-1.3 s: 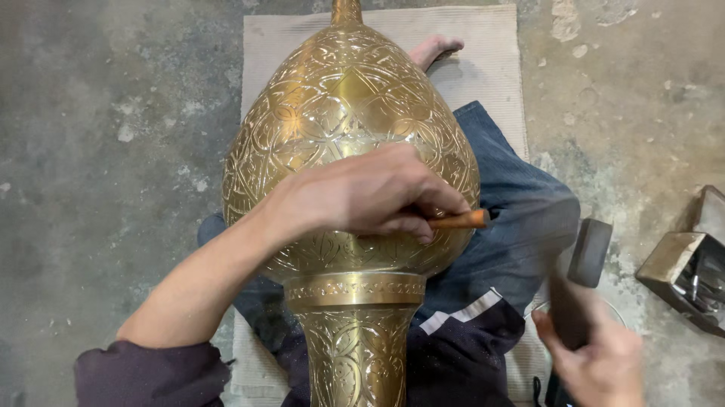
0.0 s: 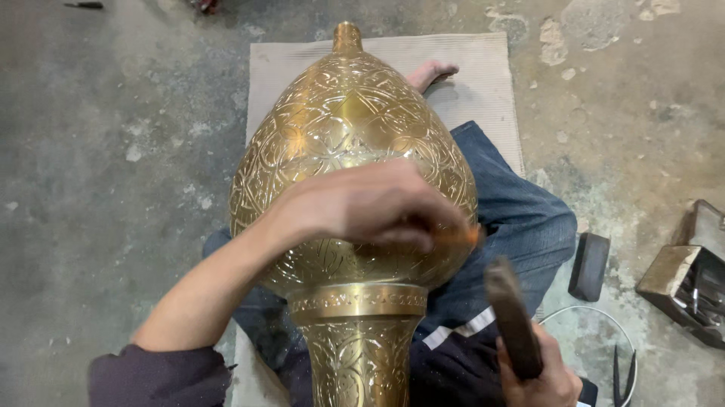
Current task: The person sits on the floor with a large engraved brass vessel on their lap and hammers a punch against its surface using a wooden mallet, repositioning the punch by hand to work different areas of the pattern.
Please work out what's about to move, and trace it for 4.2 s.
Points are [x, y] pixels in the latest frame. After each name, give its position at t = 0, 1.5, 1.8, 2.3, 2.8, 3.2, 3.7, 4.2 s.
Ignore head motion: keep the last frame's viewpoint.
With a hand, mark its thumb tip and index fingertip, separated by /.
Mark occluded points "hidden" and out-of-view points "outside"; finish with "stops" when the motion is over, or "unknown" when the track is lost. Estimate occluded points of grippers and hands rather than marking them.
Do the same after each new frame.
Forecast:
orange-handled metal punch: [455, 237] [438, 221] [442, 229] [446, 263] [446, 240] [445, 243] [422, 225] [354, 243]
dark wooden mallet stick: [513, 320] [542, 251] [549, 266] [579, 313] [498, 276] [516, 281] [568, 221] [455, 207]
left hand: [454, 248]/[448, 250] [428, 241]/[449, 214] [428, 254]/[451, 229] [437, 277]/[462, 264] [432, 260]/[460, 243] [434, 257]/[459, 243] [416, 243]/[430, 220] [368, 246]/[365, 234]
right hand: [502, 341]/[531, 320] [580, 288]/[599, 260] [546, 303]/[570, 274] [504, 322]/[525, 311] [499, 314]/[524, 279] [529, 300]/[552, 274] [585, 268]/[578, 227] [586, 253]/[561, 175]

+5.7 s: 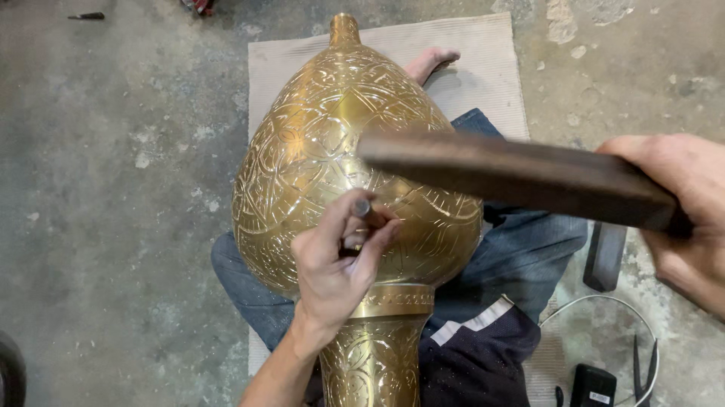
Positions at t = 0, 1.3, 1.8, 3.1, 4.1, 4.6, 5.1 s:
orange-handled metal punch: [366, 215] [443, 219] [413, 224] [468, 268] [469, 271] [464, 246] [431, 239]
dark wooden mallet stick: [521, 181] [645, 200] [517, 235] [533, 321] [523, 309] [604, 276] [545, 253]
left hand: [393, 223]/[384, 199] [433, 236]/[455, 206] [414, 243]/[418, 200] [470, 279]/[482, 271] [473, 269]/[445, 274] [449, 263]/[477, 241] [429, 250]/[441, 230]
right hand: [614, 210]/[588, 156] [606, 263]/[618, 225] [587, 269]/[569, 220] [543, 345]/[569, 319] [516, 324]/[554, 305] [561, 303]/[593, 281] [617, 282]/[601, 236]

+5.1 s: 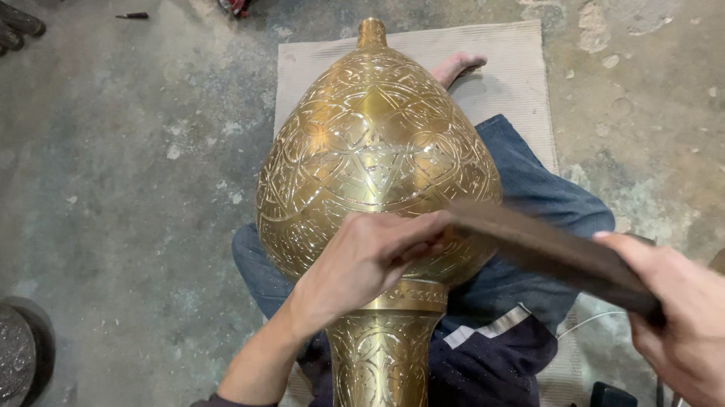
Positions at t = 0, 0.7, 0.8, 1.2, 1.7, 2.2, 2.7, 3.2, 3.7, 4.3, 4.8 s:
orange-handled metal punch: [439, 235] [402, 237] [397, 237] [417, 218] [423, 214] [453, 242] [471, 259] [447, 246] hidden hidden hidden
dark wooden mallet stick: [555, 258] [516, 256] [523, 236] [591, 164] [662, 153] [538, 243] [550, 288] [586, 260] [504, 265] [492, 276] [477, 270]
left hand: [437, 246]/[450, 227] [400, 244]/[408, 235] [405, 233]/[411, 211] [418, 231]/[420, 192] [421, 234]/[422, 209] [444, 251]/[460, 227] [441, 255]/[479, 245] [429, 257]/[448, 234] [398, 259]/[401, 256] [404, 262]/[405, 262] [412, 274]/[410, 275]
right hand: [627, 291]/[613, 243] [662, 290]/[601, 215] [645, 279]/[597, 207] [625, 242]/[629, 170] [625, 240]/[606, 189] [580, 299]/[569, 244] [581, 299]/[606, 281] [621, 306]/[609, 249] [653, 306]/[593, 226] [642, 301]/[590, 227] [641, 303]/[572, 231]

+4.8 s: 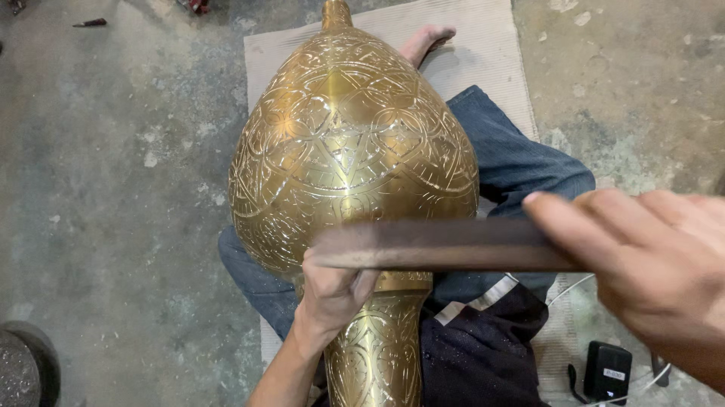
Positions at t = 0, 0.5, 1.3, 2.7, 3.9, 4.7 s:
orange-handled metal punch: hidden hidden [427, 127] [458, 162] [420, 127] [420, 115]
dark wooden mallet stick: [451, 245] [492, 242] [504, 182] [504, 238] [566, 73] [555, 88]
left hand: [387, 256]/[386, 257] [380, 243]/[380, 236] [434, 154]/[445, 90] [443, 183]/[481, 153] [420, 152]/[421, 110] [426, 139]/[428, 84]
right hand: [611, 260]/[537, 196] [638, 248]/[573, 192] [537, 224]/[536, 172] [501, 272]/[526, 233] [581, 147]/[578, 78] [562, 151]/[566, 78]

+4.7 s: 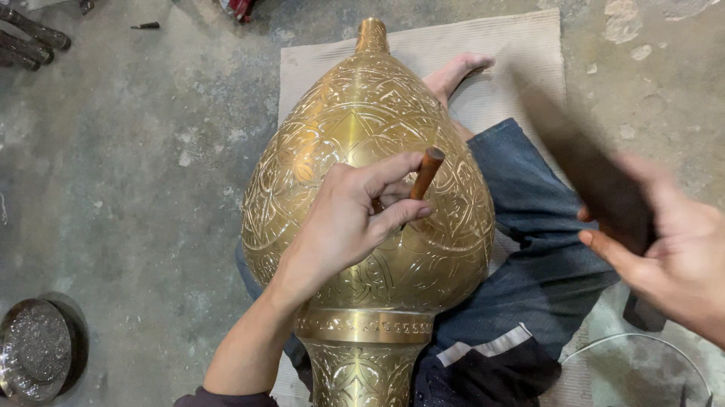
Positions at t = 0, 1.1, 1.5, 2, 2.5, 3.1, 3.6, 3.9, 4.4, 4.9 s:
orange-handled metal punch: [423, 181] [434, 186] [429, 186] [393, 198] [407, 190] [439, 190] [459, 212] [467, 226] [467, 214] [469, 224]
dark wooden mallet stick: [580, 158] [552, 182] [530, 172] [494, 156] [503, 173] [543, 185] [596, 237] [542, 270] [515, 271] [636, 267]
left hand: [426, 207]/[433, 150] [434, 214]/[441, 171] [429, 211]/[435, 165] [412, 210]/[393, 200] [421, 210]/[407, 160] [437, 220]/[441, 175] [450, 239]/[476, 205] [448, 255]/[480, 223] [453, 240]/[482, 210] [448, 251]/[482, 222]
right hand: [581, 226]/[593, 151] [621, 232]/[596, 162] [618, 208]/[602, 134] [631, 170]/[557, 122] [619, 201]/[558, 148] [614, 230]/[588, 159] [557, 296]/[585, 246] [539, 304]/[574, 278] [516, 314]/[538, 271] [547, 292]/[586, 273]

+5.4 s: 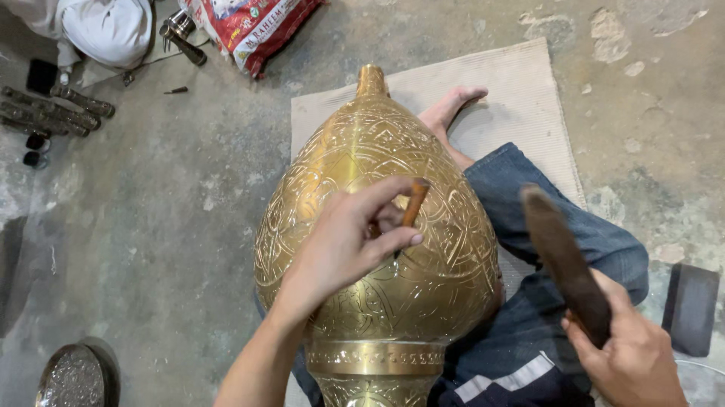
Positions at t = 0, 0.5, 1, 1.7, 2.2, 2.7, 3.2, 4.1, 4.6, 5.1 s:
orange-handled metal punch: [412, 208] [416, 214] [415, 212] [468, 254] [471, 270] [468, 264] [381, 250] [392, 247] [396, 244] [392, 255]
dark wooden mallet stick: [566, 266] [528, 204] [526, 191] [534, 291] [582, 320] [577, 301] [517, 264] [478, 206] [472, 198] [440, 190]
left hand: [423, 239]/[425, 191] [421, 237]/[416, 192] [422, 237]/[414, 195] [457, 280]/[491, 235] [453, 292]/[493, 269] [453, 285]/[481, 256] [407, 256]/[389, 239] [412, 252]/[397, 246] [416, 257]/[401, 255] [415, 264]/[401, 266]
right hand: [567, 322]/[581, 268] [611, 242]/[580, 179] [596, 230]/[564, 159] [545, 342]/[553, 289] [547, 340]/[593, 307] [558, 337]/[591, 306] [576, 314]/[555, 250] [610, 201]/[525, 160] [592, 214]/[518, 160] [595, 214]/[518, 159]

